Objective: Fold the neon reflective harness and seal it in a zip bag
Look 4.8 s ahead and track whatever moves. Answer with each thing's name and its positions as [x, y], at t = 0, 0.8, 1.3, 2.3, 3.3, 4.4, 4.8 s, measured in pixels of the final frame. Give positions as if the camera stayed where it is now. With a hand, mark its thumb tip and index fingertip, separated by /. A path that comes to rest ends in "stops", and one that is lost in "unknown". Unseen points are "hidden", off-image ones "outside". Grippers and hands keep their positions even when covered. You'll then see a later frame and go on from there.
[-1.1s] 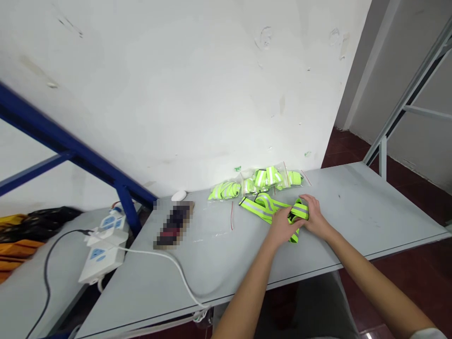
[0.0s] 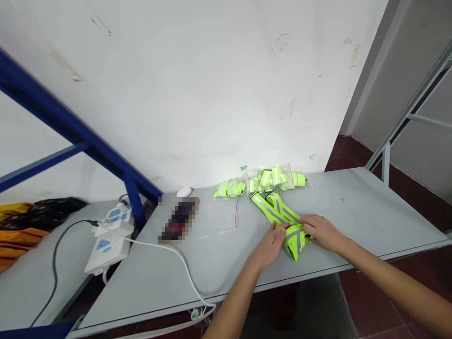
neon reflective harness: [287, 222] [290, 225] [260, 234] [291, 222] [291, 223] [283, 224] [280, 226]
left hand: [288, 230]/[297, 226] [282, 219]/[286, 214] [265, 265]/[248, 236] [276, 242]/[278, 239] [282, 241]/[277, 223] [323, 231]/[313, 201] [320, 225]/[312, 201]
right hand: [304, 234]/[300, 236] [310, 248]/[295, 245] [270, 256]/[258, 246] [304, 191]/[300, 190] [316, 211]/[315, 211] [317, 207]/[312, 205] [316, 208]/[313, 203]

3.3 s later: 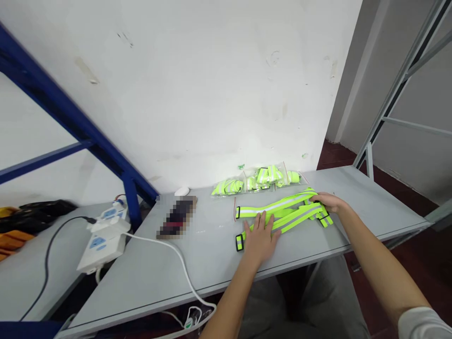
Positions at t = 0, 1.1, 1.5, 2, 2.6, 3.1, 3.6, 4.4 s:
neon reflective harness: [286, 214] [279, 215] [276, 217] [278, 216] [294, 217] [291, 211] [291, 212] [302, 211]
left hand: [279, 230]/[273, 215] [316, 219]/[306, 193] [313, 214]/[305, 194] [312, 212]/[305, 192] [302, 193]/[295, 189] [293, 188]/[288, 185] [293, 191]/[289, 190] [305, 200]/[302, 190]
right hand: [309, 201]/[308, 202] [309, 197]/[305, 196] [308, 196]/[306, 194] [314, 199]/[311, 201] [307, 200]/[306, 201] [312, 194]/[303, 192] [307, 201]/[309, 189] [312, 195]/[312, 195]

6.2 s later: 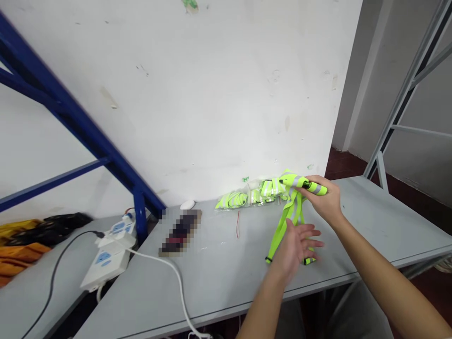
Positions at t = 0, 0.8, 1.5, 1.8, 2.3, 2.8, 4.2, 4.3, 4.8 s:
neon reflective harness: [294, 205] [278, 231] [280, 224] [279, 230] [278, 225] [272, 227] [269, 216] [270, 217] [278, 229]
left hand: [289, 211]/[308, 219] [279, 210]/[285, 208] [286, 240]/[289, 222] [285, 235]/[287, 222] [289, 232]/[287, 221] [284, 229]/[285, 217] unknown
right hand: [298, 189]/[301, 184] [281, 249]/[282, 244] [280, 235]/[284, 216] [289, 230]/[295, 215] [290, 230]/[291, 214] [283, 257]/[274, 234] [275, 232]/[273, 212] [281, 228]/[272, 214] [288, 236]/[279, 229]

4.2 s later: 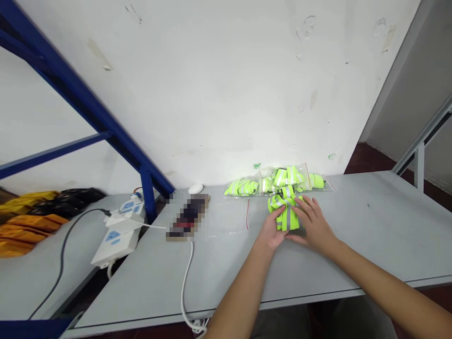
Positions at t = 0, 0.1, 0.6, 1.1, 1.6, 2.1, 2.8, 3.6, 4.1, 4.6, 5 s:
neon reflective harness: [285, 210] [286, 211] [294, 225] [302, 217] [294, 216] [291, 214] [292, 201] [284, 214] [289, 216] stops
right hand: [291, 229]/[291, 207] [298, 224]/[289, 209] [306, 234]/[295, 225] [309, 215]/[307, 211] [297, 235]/[287, 211] [304, 217]/[284, 213] [292, 208]/[295, 201] [286, 215]/[285, 211] [290, 206]/[286, 211] [288, 208]/[289, 208] [294, 220]/[286, 209]

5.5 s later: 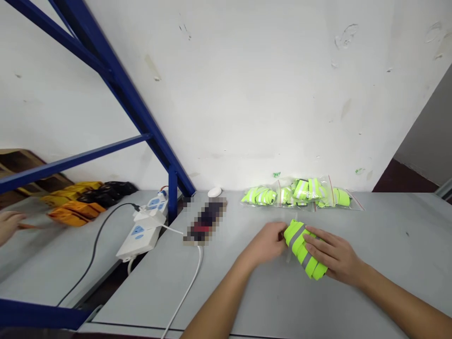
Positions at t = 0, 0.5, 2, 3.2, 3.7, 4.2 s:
neon reflective harness: [304, 250] [302, 254] [310, 235] [314, 221] [310, 223] [308, 224]
clear zip bag with red seal: [272, 235] [267, 227] [289, 198] [292, 201] [286, 202] [290, 206]
left hand: [287, 242]/[291, 246] [279, 232]/[284, 237] [286, 221]/[294, 219] [302, 223]/[303, 235] [307, 230]/[305, 244] [284, 211]/[307, 216]
right hand: [316, 258]/[303, 249] [312, 259]/[299, 257] [318, 239]/[305, 234] [323, 230]/[313, 217] [316, 234]/[309, 215] [323, 236]/[311, 223]

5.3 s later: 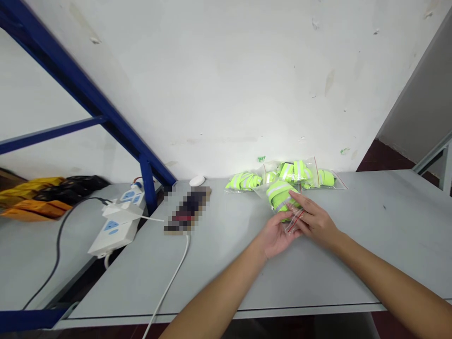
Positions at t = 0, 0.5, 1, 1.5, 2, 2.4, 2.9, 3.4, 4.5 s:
neon reflective harness: [282, 200] [286, 199] [290, 215] [288, 214] [286, 218] [296, 236] [286, 244] [277, 228] [277, 216]
clear zip bag with red seal: [282, 199] [287, 204] [297, 215] [293, 217] [293, 220] [297, 232] [286, 239] [278, 222] [277, 213]
left hand: [294, 213]/[296, 211] [299, 226]/[313, 218] [278, 200]/[283, 211] [299, 219]/[297, 205] [320, 242]/[299, 206] [299, 207]/[291, 212] [282, 202]/[288, 211] [268, 196]/[266, 199] [270, 213]/[272, 204]
right hand: [298, 216]/[285, 209] [307, 207]/[314, 210] [313, 205]/[310, 208] [312, 203]/[307, 205] [307, 204]/[305, 205] [304, 214]/[307, 212] [288, 200]/[290, 204] [299, 194]/[300, 198] [302, 198]/[307, 203]

